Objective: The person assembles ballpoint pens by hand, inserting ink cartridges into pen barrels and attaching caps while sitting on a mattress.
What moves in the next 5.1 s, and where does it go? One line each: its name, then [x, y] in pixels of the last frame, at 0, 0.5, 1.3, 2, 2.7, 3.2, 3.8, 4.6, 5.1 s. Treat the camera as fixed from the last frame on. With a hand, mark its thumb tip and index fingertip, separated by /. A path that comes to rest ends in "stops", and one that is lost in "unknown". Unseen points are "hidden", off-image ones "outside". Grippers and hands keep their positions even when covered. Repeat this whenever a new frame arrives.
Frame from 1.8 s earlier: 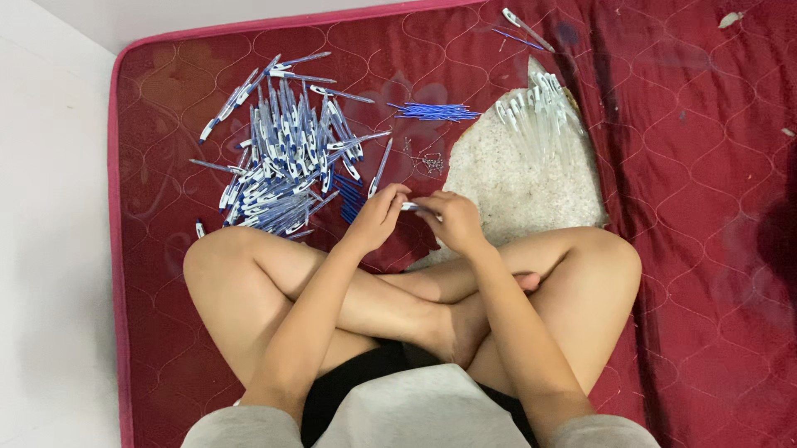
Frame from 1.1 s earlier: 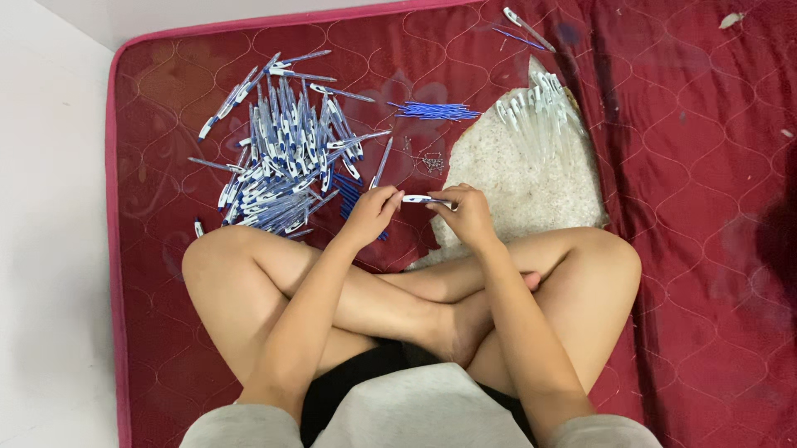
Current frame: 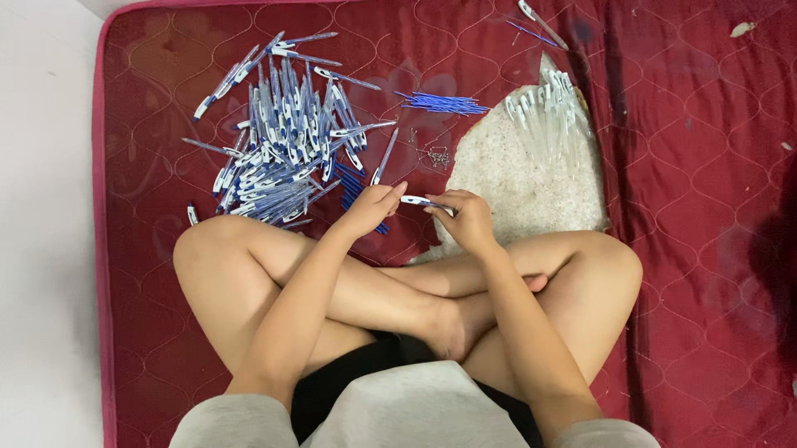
blue and white ballpoint pen: [427, 204] [396, 174] hidden hidden hidden hidden hidden hidden hidden
clear pen barrel with white clip: hidden hidden hidden [419, 123] [419, 154] [410, 171] stops
left hand: [405, 184]/[391, 216] [395, 171]/[389, 170] [310, 142]/[309, 134] [356, 150]/[358, 151] [395, 164]/[393, 156] [390, 155]/[390, 152] [386, 155]/[390, 148] [388, 155]/[393, 159] [389, 159]/[400, 154]
right hand: [427, 209]/[425, 200] [421, 201]/[431, 165] [509, 132]/[517, 121] [410, 139]/[415, 128] [399, 162]/[404, 155] [403, 166]/[396, 168] stops

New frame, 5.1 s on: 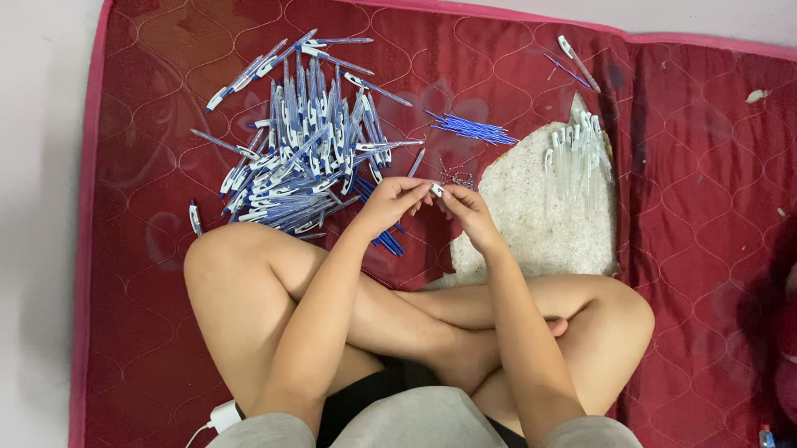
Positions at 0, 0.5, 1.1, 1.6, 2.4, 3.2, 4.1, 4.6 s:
clear pen barrel with white clip: [450, 200] [455, 204] [451, 197] [497, 143] [491, 192] [480, 214] [500, 204] [497, 208]
thin blue ink refill: hidden hidden hidden hidden [461, 184] [450, 208] stops
left hand: [428, 186]/[437, 181] [434, 196]/[438, 194] [432, 184]/[430, 197] [411, 230]/[404, 215] [429, 205]/[433, 193] [433, 212]/[437, 202] [433, 198]/[431, 196] [433, 202]/[431, 198]
right hand: [441, 188]/[430, 192] [444, 202]/[436, 196] [433, 202]/[432, 199] [480, 144]/[488, 134] [468, 195]/[473, 186] [469, 216]/[466, 210] [479, 205]/[480, 195] [477, 211]/[479, 199]

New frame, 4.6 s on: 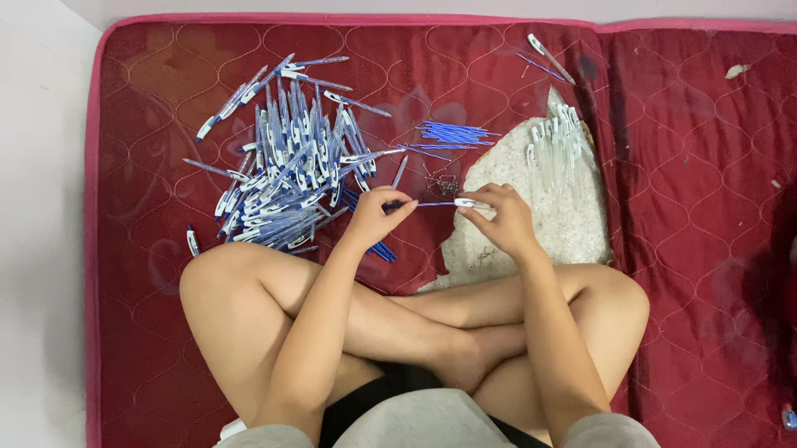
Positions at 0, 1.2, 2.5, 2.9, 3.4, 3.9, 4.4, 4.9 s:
clear pen barrel with white clip: [478, 205] [438, 215] [439, 218] [445, 217] [446, 218] [448, 218] [417, 157] [386, 96]
left hand: [416, 205]/[414, 202] [417, 204]/[413, 220] [417, 205]/[413, 231] [416, 215]/[416, 218] [416, 219]/[420, 223] [423, 214]/[425, 214] [317, 163]/[297, 158] [379, 178]/[380, 185]
right hand: [459, 210]/[460, 198] [436, 219]/[434, 209] [436, 225]/[440, 195] [442, 223]/[445, 192] [441, 225]/[447, 192] [436, 223]/[440, 193] [503, 193]/[523, 169] [514, 202]/[526, 193]

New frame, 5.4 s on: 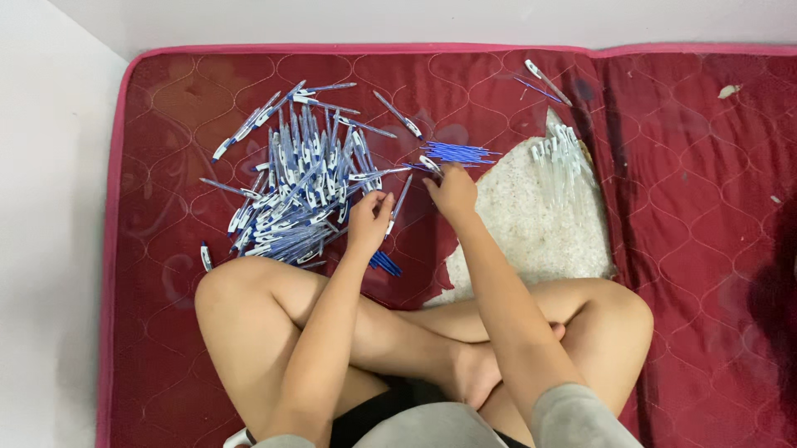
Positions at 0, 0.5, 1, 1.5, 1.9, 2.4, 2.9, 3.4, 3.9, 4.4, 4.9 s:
clear pen barrel with white clip: [437, 171] [433, 179] [429, 211] [432, 213] [431, 208] [449, 175] [490, 232] [496, 241] [485, 245] stops
thin blue ink refill: hidden hidden hidden hidden hidden hidden [448, 225] [451, 235] [446, 241] [447, 234] [446, 234]
left hand: [392, 195]/[392, 202] [414, 210]/[405, 196] [397, 194]/[400, 191] [405, 199]/[407, 197] [409, 207]/[418, 196] [394, 274]/[396, 260] [423, 242]/[425, 229] [423, 235]/[428, 228] [427, 242]/[434, 239] [431, 236]/[431, 234] [429, 235]/[427, 232]
right hand: [424, 182]/[437, 178] [413, 179]/[413, 183] [422, 203]/[410, 214] [424, 207]/[419, 222] [419, 203]/[415, 204] [441, 179]/[449, 175] [476, 237]/[485, 230] [486, 244]/[482, 237] [482, 246]/[475, 242] [466, 241]/[464, 231] [468, 240]/[467, 232]

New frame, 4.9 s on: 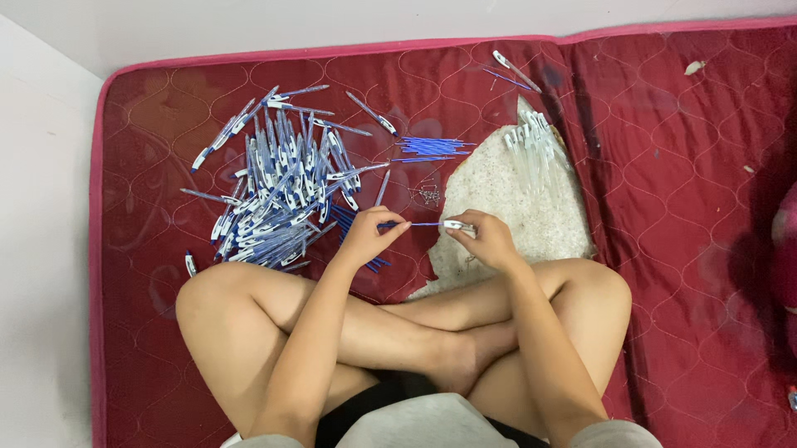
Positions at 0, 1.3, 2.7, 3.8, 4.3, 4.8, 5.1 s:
clear pen barrel with white clip: [466, 228] [433, 230] hidden hidden hidden hidden hidden
clear pen barrel with white clip: hidden hidden [512, 161] [427, 173] [418, 206] [441, 175] [430, 169]
thin blue ink refill: hidden hidden hidden [404, 179] [378, 193] [350, 193] [363, 195]
left hand: [409, 226]/[407, 224] [411, 223]/[404, 237] [309, 176]/[339, 192] [381, 194]/[376, 186] [357, 181]/[368, 187] [342, 179]/[356, 190] [346, 179]/[357, 186]
right hand: [448, 229]/[446, 221] [426, 235]/[425, 225] [511, 177]/[525, 170] [419, 184]/[427, 180] [418, 206]/[412, 202] [434, 182]/[440, 175] [428, 177]/[433, 172]

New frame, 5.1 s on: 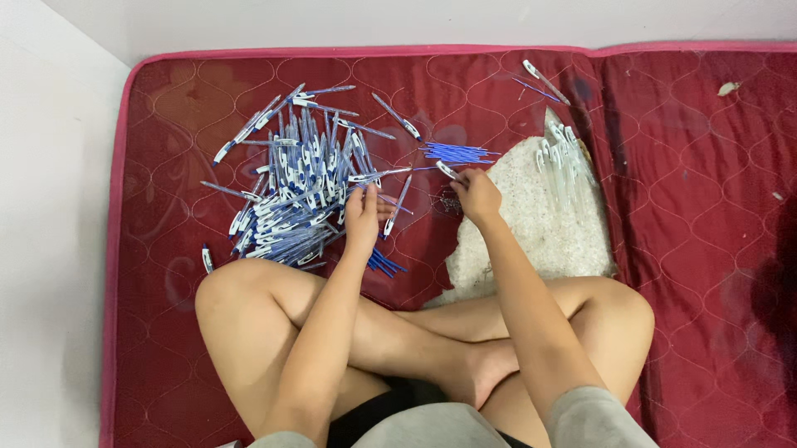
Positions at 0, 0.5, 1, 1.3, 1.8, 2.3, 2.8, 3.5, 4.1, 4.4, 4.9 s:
clear pen barrel with white clip: [455, 177] [451, 182] [452, 179] [447, 193] [443, 202] [441, 203] [439, 203] [437, 214] [435, 217] [421, 221] [441, 226]
left hand: [371, 183]/[382, 190] [367, 183]/[376, 187] [368, 183]/[377, 187] [371, 184]/[378, 185] [383, 186]/[390, 188] [385, 187]/[392, 189] [386, 187]/[393, 189] [387, 185]/[383, 182] [414, 203]/[409, 199] [395, 186]/[420, 195] [369, 190]/[367, 188]
right hand: [452, 185]/[457, 181] [450, 189]/[455, 184] [450, 186]/[455, 181] [435, 205]/[438, 202] [434, 211]/[430, 208] [431, 211]/[428, 206] [429, 211]/[426, 207] [434, 210]/[430, 210] [428, 218]/[426, 212] [419, 224]/[417, 204] [438, 229]/[426, 204]

